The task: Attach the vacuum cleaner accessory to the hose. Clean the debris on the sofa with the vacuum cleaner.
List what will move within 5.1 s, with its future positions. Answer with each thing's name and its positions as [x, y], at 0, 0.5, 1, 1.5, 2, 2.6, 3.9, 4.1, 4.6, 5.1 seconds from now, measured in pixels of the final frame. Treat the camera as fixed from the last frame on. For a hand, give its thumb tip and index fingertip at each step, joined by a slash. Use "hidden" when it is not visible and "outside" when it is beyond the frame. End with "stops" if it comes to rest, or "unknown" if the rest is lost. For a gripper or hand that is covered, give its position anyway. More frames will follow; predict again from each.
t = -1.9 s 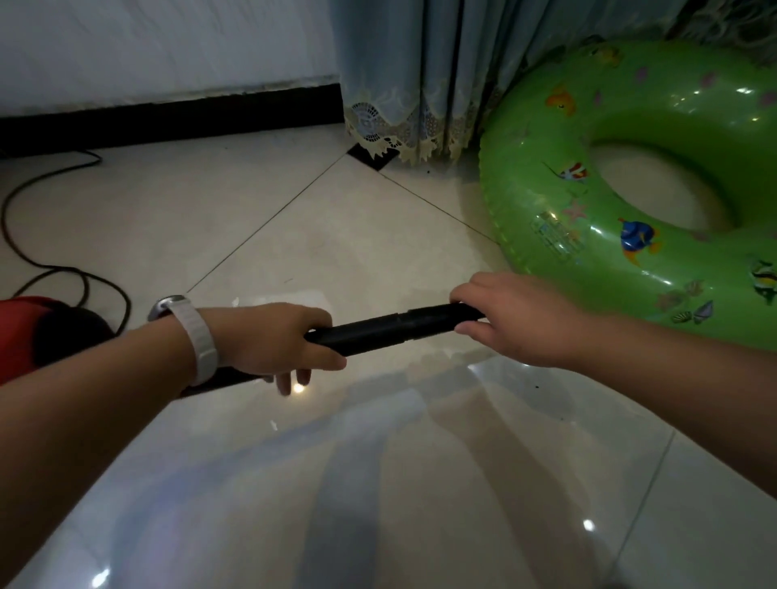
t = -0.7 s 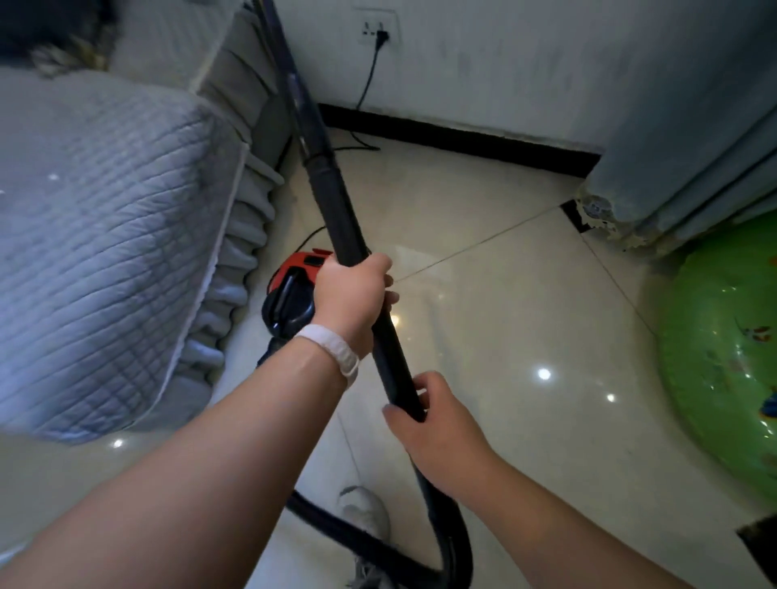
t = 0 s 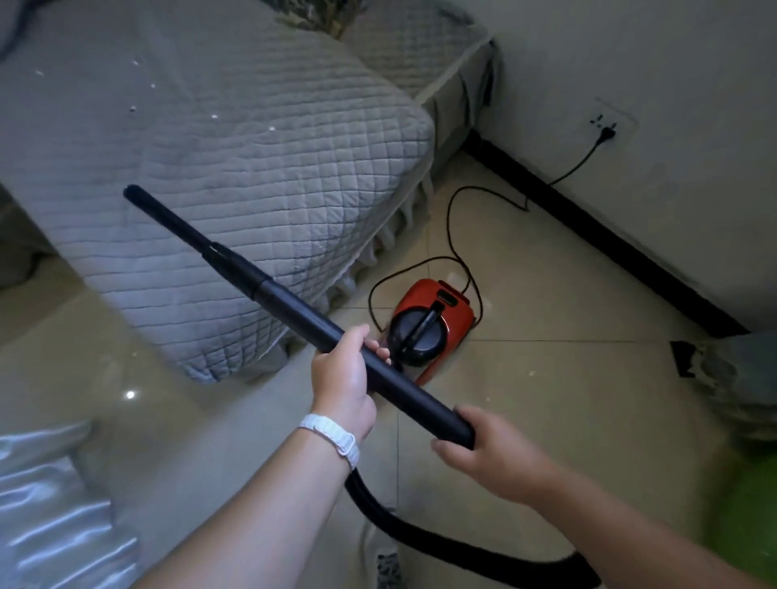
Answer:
black vacuum wand with crevice nozzle and hose: [346, 349] [374, 288] [425, 260] [391, 277] [395, 279] [414, 251] [537, 77] [519, 50] [492, 59] [508, 77]
left hand: [372, 330]/[366, 337] [383, 271]/[355, 275] [433, 252]/[427, 253] [396, 269]/[386, 272] [399, 270]/[385, 271] [416, 244]/[410, 242] [541, 75]/[523, 83] [520, 52]/[501, 56] [496, 64]/[476, 71] [513, 83]/[495, 90]
right hand: [432, 444]/[449, 441] [444, 356]/[458, 348] [483, 310]/[486, 314] [460, 298]/[456, 292] [452, 319]/[441, 290] [454, 281]/[453, 287] [596, 128]/[605, 118] [574, 99]/[586, 90] [545, 95]/[554, 92] [568, 104]/[576, 105]

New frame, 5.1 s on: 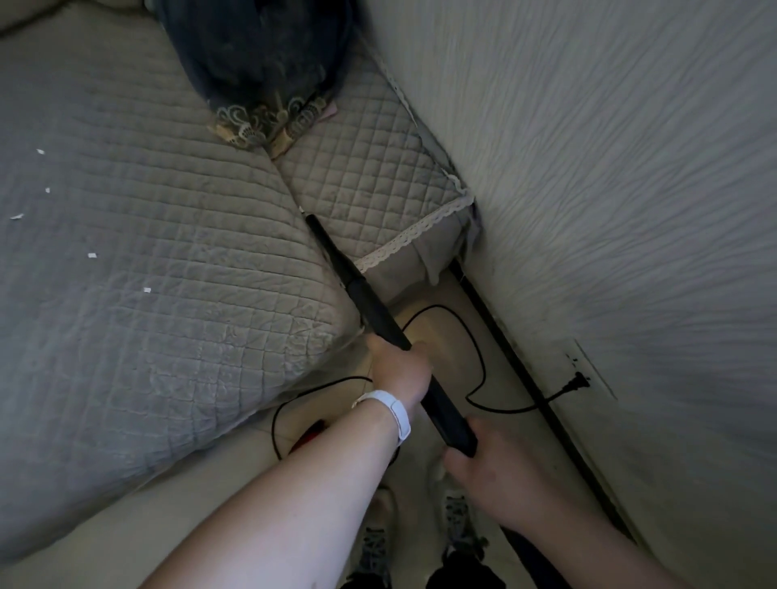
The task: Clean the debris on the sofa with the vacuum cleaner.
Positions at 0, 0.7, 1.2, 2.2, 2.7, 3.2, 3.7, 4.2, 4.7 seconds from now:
black vacuum wand with crevice nozzle and hose: [402, 349] [384, 304] [365, 278] [198, 323] outside hidden hidden hidden hidden
left hand: [416, 346]/[396, 340] [401, 301]/[380, 301] [377, 275]/[359, 275] [219, 306]/[199, 299] outside unknown
right hand: [446, 450]/[456, 456] [422, 390]/[432, 396] [400, 354]/[408, 360] [268, 450]/[289, 432] outside unknown

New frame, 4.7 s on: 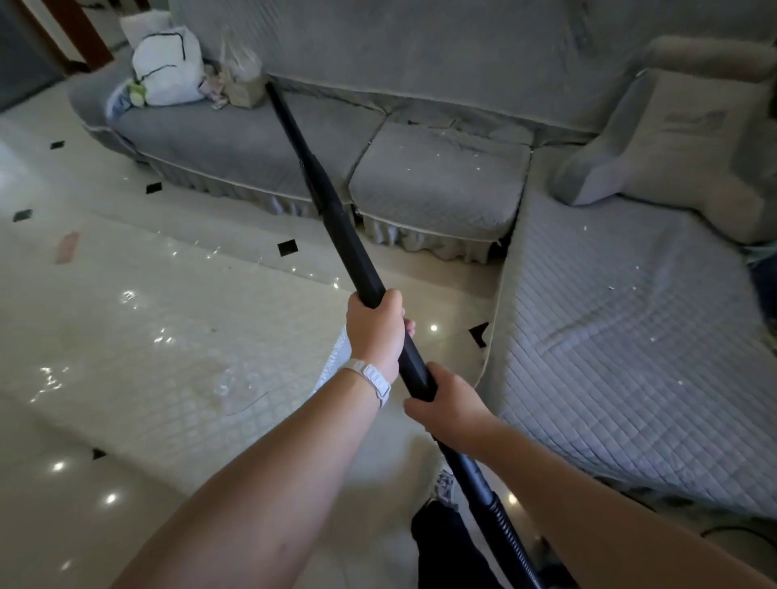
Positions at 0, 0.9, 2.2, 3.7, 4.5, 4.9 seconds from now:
black vacuum wand with crevice nozzle and hose: [376, 304] [399, 145] [519, 90] [533, 192] stops
left hand: [393, 302]/[387, 300] [412, 140]/[407, 140] [528, 93]/[524, 92] [537, 198]/[534, 200] [531, 205]/[529, 205] [531, 200]/[529, 202]
right hand: [411, 406]/[419, 394] [412, 200]/[418, 196] [520, 122]/[523, 125] [526, 202]/[527, 204] [521, 209]/[521, 212] [520, 205]/[521, 207]

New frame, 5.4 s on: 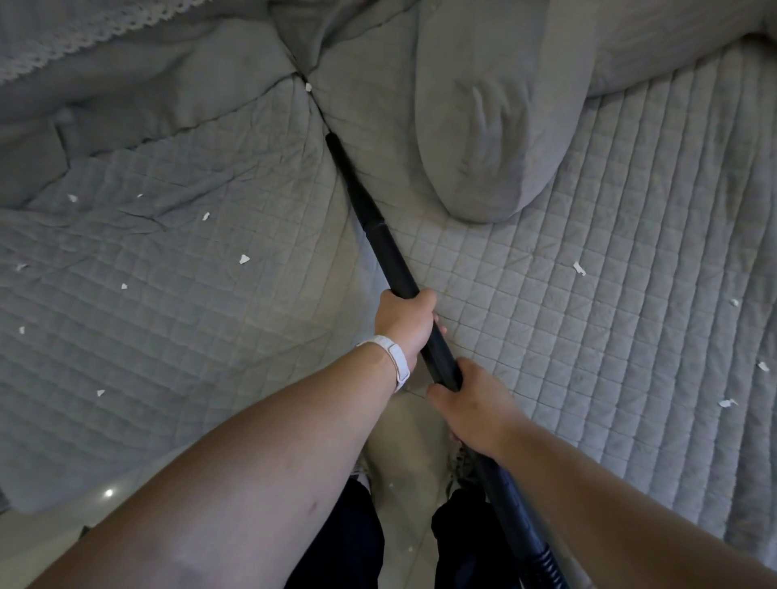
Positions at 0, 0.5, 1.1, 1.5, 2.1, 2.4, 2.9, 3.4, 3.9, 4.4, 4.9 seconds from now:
black vacuum wand with crevice nozzle and hose: [408, 295] [399, 273] [378, 239] [380, 253] [330, 297] [238, 320] [16, 436] outside outside outside outside
left hand: [427, 299]/[420, 298] [418, 277]/[411, 277] [396, 244]/[392, 245] [398, 256]/[393, 259] [355, 299]/[346, 299] [265, 315]/[259, 316] [60, 415]/[58, 415] outside outside outside outside
right hand: [432, 386]/[439, 387] [421, 357]/[427, 360] [398, 319]/[404, 322] [398, 335]/[404, 338] [354, 395]/[360, 396] [275, 425]/[285, 424] [89, 539]/[122, 528] outside outside outside outside

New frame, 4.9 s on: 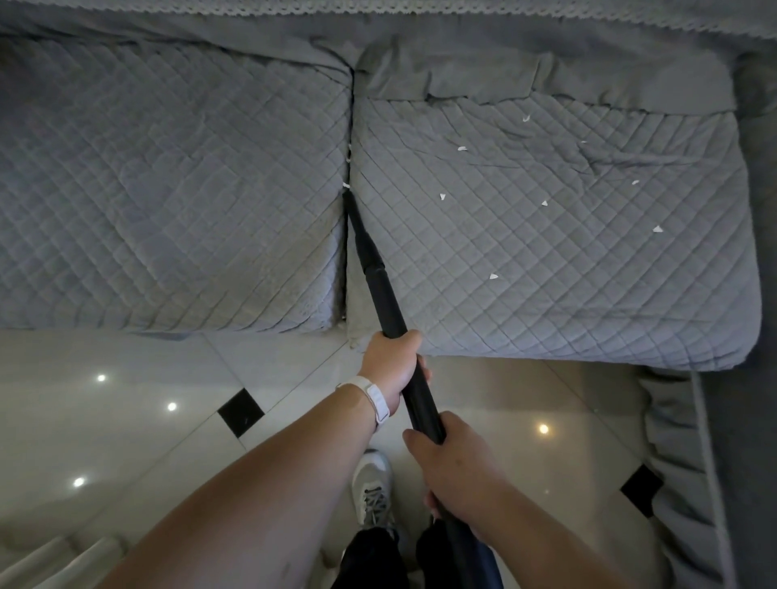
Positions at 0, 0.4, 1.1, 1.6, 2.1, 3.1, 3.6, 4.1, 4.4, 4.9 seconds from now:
black vacuum wand with crevice nozzle and hose: [396, 334] [389, 329] [390, 296] [378, 285] [359, 278] [359, 248] [454, 283] [590, 345] [614, 333] [609, 321]
left hand: [417, 341]/[414, 342] [410, 335]/[408, 336] [411, 306]/[409, 308] [400, 295]/[398, 299] [380, 291]/[377, 296] [379, 260]/[376, 260] [478, 290]/[466, 292] [602, 344]/[567, 342] [624, 332]/[584, 334] [616, 320]/[581, 323]
right hand: [411, 433]/[421, 445] [399, 421]/[410, 435] [401, 375]/[408, 389] [384, 360]/[389, 375] [351, 351]/[355, 365] [353, 329]/[357, 344] [479, 404]/[490, 421] [664, 485]/[681, 495] [705, 456]/[714, 457] [693, 419]/[700, 422]

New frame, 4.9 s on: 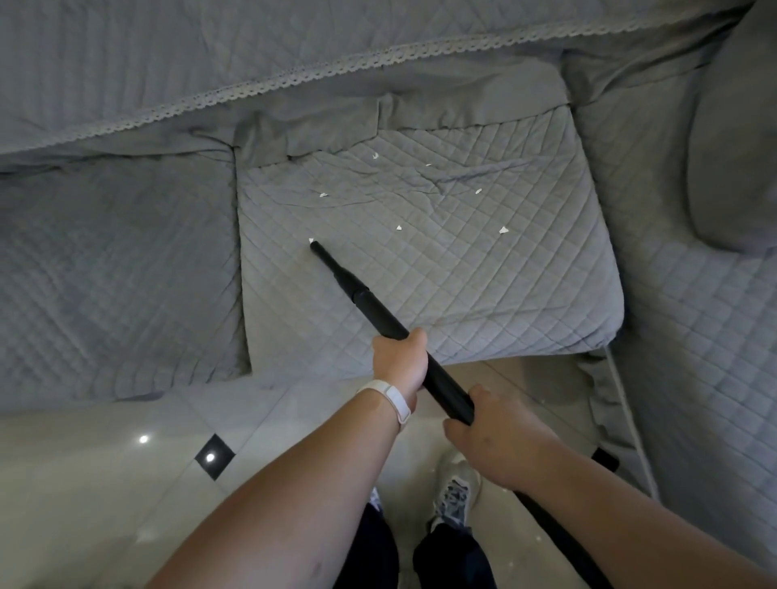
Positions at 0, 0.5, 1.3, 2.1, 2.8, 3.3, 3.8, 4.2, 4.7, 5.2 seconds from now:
black vacuum wand with crevice nozzle and hose: [399, 338] [396, 323] [394, 287] [405, 261] [438, 245] [488, 267] [500, 272] [520, 307] [549, 332] [569, 365]
left hand: [418, 333]/[404, 339] [413, 322]/[401, 326] [412, 286]/[397, 290] [421, 259]/[405, 262] [453, 245]/[436, 249] [503, 268]/[484, 270] [514, 276]/[493, 276] [536, 310]/[512, 308] [566, 335]/[536, 328] [586, 370]/[558, 360]
right hand: [447, 415]/[466, 416] [439, 397]/[456, 397] [423, 356]/[439, 367] [429, 332]/[444, 342] [457, 315]/[469, 327] [509, 344]/[518, 355] [518, 353]/[528, 365] [540, 398]/[549, 409] [559, 428]/[569, 440] [578, 473]/[590, 488]

